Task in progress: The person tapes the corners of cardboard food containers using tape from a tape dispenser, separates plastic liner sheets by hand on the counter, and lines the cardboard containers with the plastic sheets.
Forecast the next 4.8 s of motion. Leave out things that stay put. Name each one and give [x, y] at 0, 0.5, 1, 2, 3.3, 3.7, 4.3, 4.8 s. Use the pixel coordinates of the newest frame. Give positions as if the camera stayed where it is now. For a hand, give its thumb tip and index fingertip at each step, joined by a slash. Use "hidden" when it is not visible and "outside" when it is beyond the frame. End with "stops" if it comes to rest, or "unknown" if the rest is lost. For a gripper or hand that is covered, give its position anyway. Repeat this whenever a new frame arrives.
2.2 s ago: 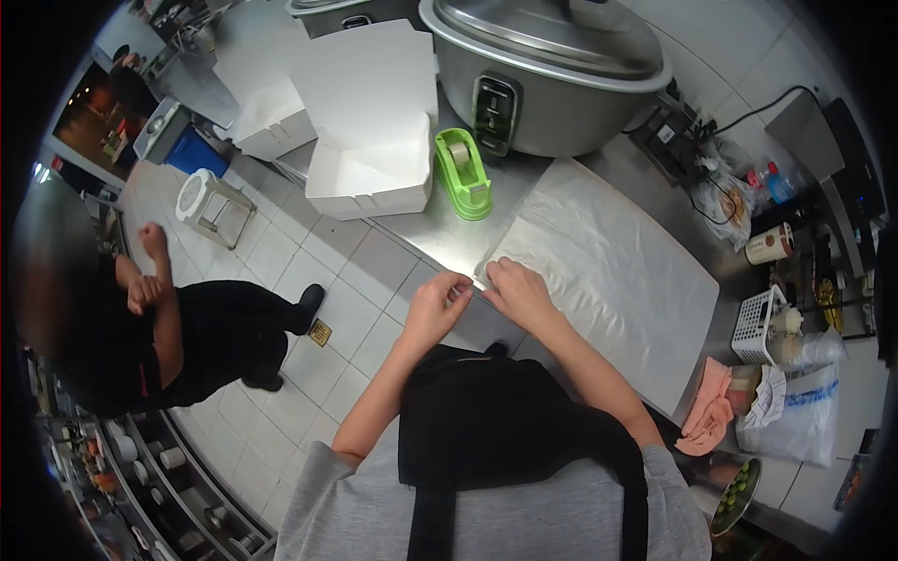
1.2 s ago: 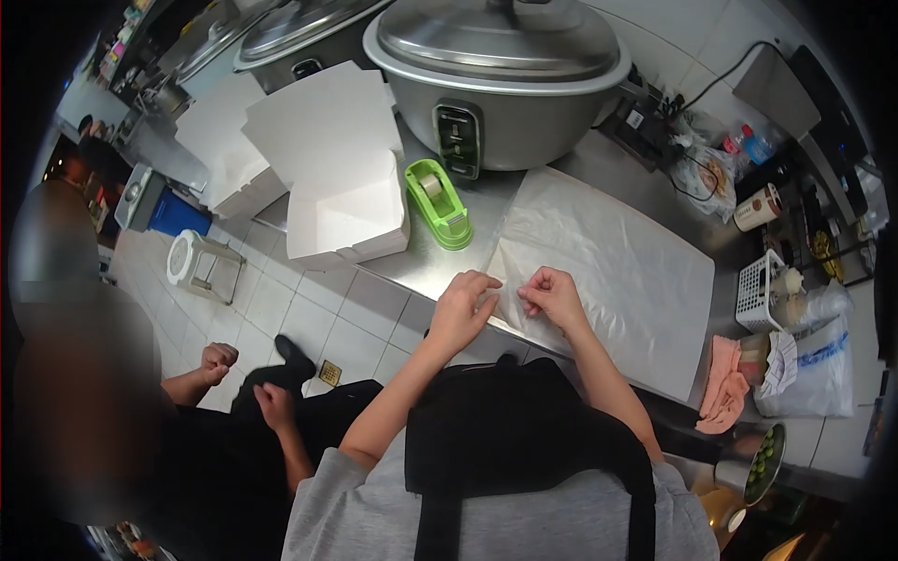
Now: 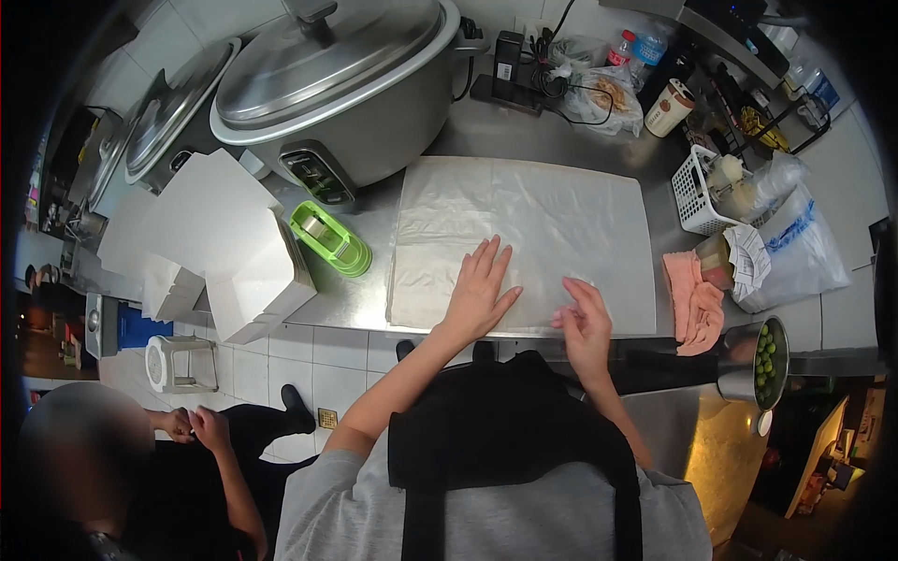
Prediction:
translucent plastic liner sheet: [516, 250] [473, 250] [478, 254] [476, 252] [535, 248] [533, 249] [529, 244] [541, 248]
left hand: [518, 291]/[508, 249] [482, 292]/[477, 269] [419, 294]/[413, 276] [459, 287]/[451, 270] [502, 233]/[499, 204] [516, 262]/[513, 235] [548, 320]/[547, 308] [557, 320]/[554, 318]
right hand: [567, 311]/[565, 284] [487, 297]/[485, 257] [491, 205]/[485, 189] [454, 209]/[459, 205] [562, 288]/[554, 278] [557, 218]/[558, 203] [540, 183]/[553, 164] [559, 188]/[568, 173]

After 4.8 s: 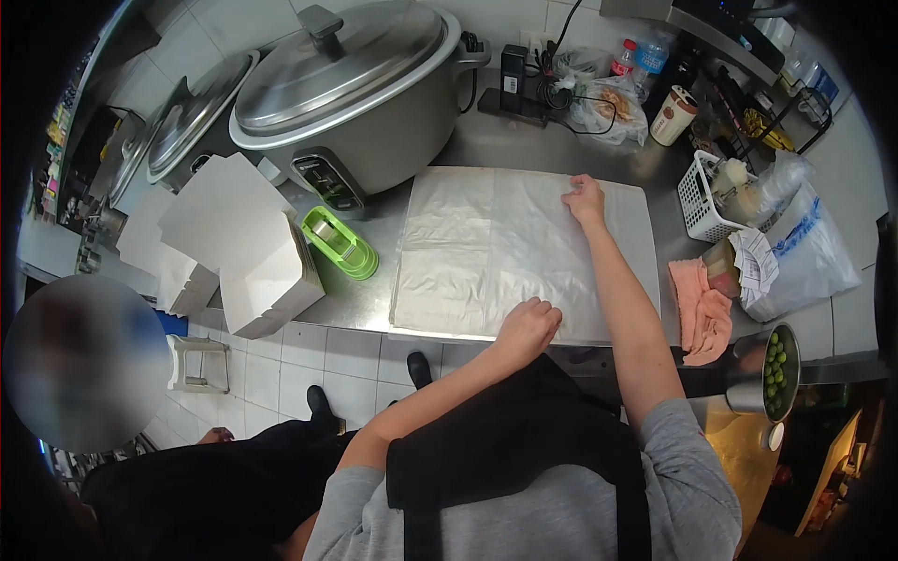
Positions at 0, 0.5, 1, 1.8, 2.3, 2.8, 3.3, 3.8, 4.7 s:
translucent plastic liner sheet: [543, 255] [544, 257] [545, 257] [503, 249] [513, 251] [526, 247] [559, 253] [582, 261] [584, 258]
left hand: [557, 325]/[553, 323] [555, 334]/[553, 332] [558, 338]/[557, 336] [503, 321]/[506, 303] [503, 320]/[507, 302] [501, 319]/[508, 300] [502, 312]/[510, 297] [600, 335]/[608, 322] [597, 321]/[602, 308]
right hand: [563, 197]/[572, 182] [563, 198]/[572, 184] [564, 196]/[572, 182] [510, 177]/[503, 171] [502, 175]/[492, 168] [534, 133]/[533, 134] [640, 311]/[645, 296] [656, 332]/[663, 324] [652, 325]/[657, 319]

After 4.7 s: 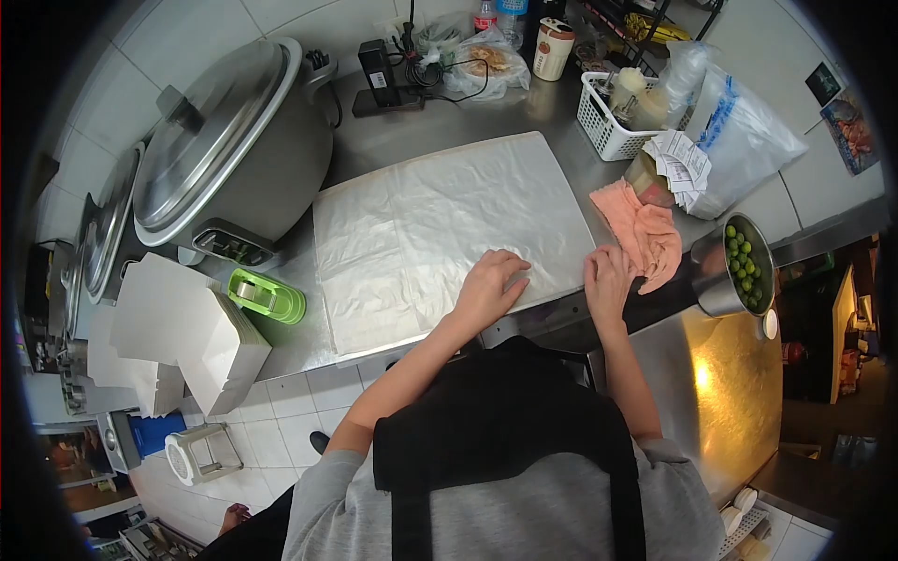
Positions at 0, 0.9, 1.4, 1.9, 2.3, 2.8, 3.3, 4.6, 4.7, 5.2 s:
translucent plastic liner sheet: [491, 224] [483, 225] [484, 227] [474, 232] [442, 241] [436, 247] [424, 249] [426, 242] [421, 243] [432, 239]
left hand: [523, 282]/[525, 268] [534, 278]/[536, 258] [536, 259]/[540, 256] [532, 227]/[538, 235] [481, 216]/[471, 199] [449, 189]/[438, 160] [412, 193]/[389, 172] [414, 194]/[390, 188] [410, 200]/[396, 197] [406, 204]/[405, 196]
right hand: [588, 264]/[592, 257] [574, 257]/[580, 241] [564, 268]/[577, 252] [548, 264]/[552, 261] [488, 288]/[491, 286] [469, 296]/[470, 291] [443, 308]/[441, 304] [438, 259]/[427, 245] [435, 257]/[424, 244] [408, 185]/[375, 188]

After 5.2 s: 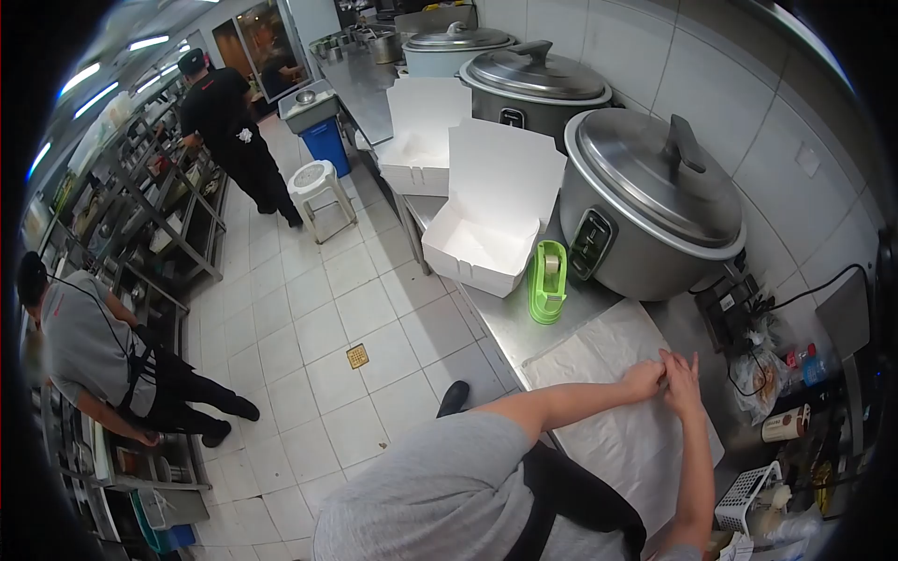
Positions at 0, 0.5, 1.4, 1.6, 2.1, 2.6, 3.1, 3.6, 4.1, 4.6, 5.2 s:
translucent plastic liner sheet: [631, 414] [659, 446] [478, 251] [463, 230] [476, 235] [465, 215] [477, 233] [481, 244] [477, 241] [474, 232] [476, 230]
left hand: [654, 383]/[659, 379] [604, 432]/[601, 428] [417, 219]/[421, 221] [409, 209]/[409, 214] [419, 213]/[415, 198] [405, 175]/[405, 146] [464, 255]/[476, 222] [465, 270]/[479, 232] [466, 263]/[479, 234] [476, 268]/[484, 256] [506, 272]/[510, 249]
right hand: [672, 382]/[665, 357] [705, 382]/[700, 376] [567, 260]/[573, 235] [545, 244]/[554, 218] [547, 254]/[568, 235] [535, 213]/[544, 187] [482, 259]/[491, 229] [485, 269]/[495, 234] [484, 271]/[481, 244] [489, 242]/[491, 231] [511, 152]/[511, 122]

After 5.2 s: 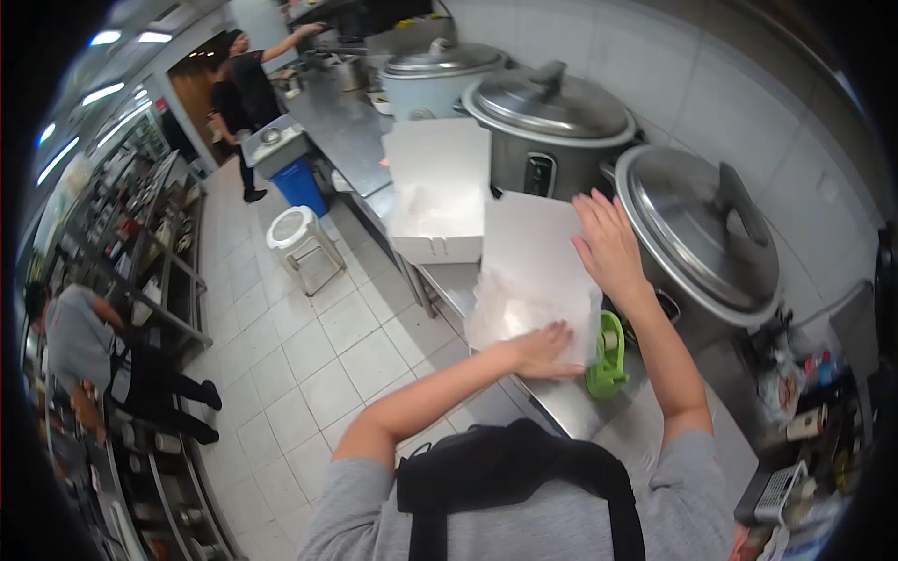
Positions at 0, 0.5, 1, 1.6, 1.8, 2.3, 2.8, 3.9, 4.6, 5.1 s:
translucent plastic liner sheet: [530, 320] [529, 320] [546, 307] [462, 109] [403, 175] [432, 204] [413, 193] [446, 224] [437, 220] [437, 220]
white cardboard food container: [539, 288] [534, 287] [558, 256] [502, 87] [431, 138] [433, 179] [411, 170] [443, 193] stops
left hand: [578, 373]/[567, 333] [575, 384]/[570, 342] [521, 370]/[519, 325] [410, 204]/[409, 193] [420, 195]/[410, 173] [402, 210]/[397, 195] [357, 187]/[351, 173] [438, 246]/[434, 232] [452, 311]/[451, 298] [430, 427]/[409, 396]
right hand: [581, 239]/[581, 201] [588, 248]/[585, 235] [645, 191]/[633, 161] [588, 65]/[591, 51] [496, 84]/[504, 64] [459, 107]/[450, 98] [424, 136]/[424, 127] [452, 245]/[454, 220] [479, 332]/[469, 304] [522, 387]/[511, 347]

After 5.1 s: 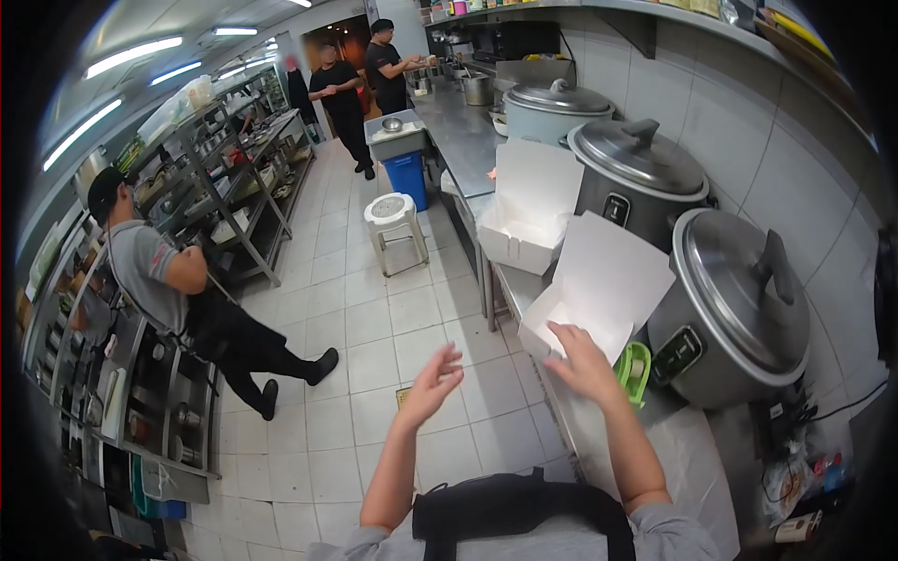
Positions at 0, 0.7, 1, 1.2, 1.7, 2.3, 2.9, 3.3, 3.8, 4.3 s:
small piece of clear tape: hidden hidden hidden hidden [632, 389] [629, 407] [570, 332] [534, 310] [543, 313] [557, 314]
left hand: [461, 373]/[454, 345] outside outside [338, 503]/[482, 533] [603, 431]/[608, 411] [613, 417]/[623, 397] [570, 324]/[570, 323] [530, 303]/[533, 305] [538, 317]/[538, 311] [552, 316]/[552, 314]
right hand: [547, 363]/[549, 325] [597, 520]/[603, 503] [594, 524]/[601, 510] [626, 469]/[632, 458] [632, 389]/[628, 393] [635, 415]/[634, 424] [592, 349]/[584, 332] [538, 321]/[539, 315] [547, 322]/[550, 319] [566, 329]/[567, 310]

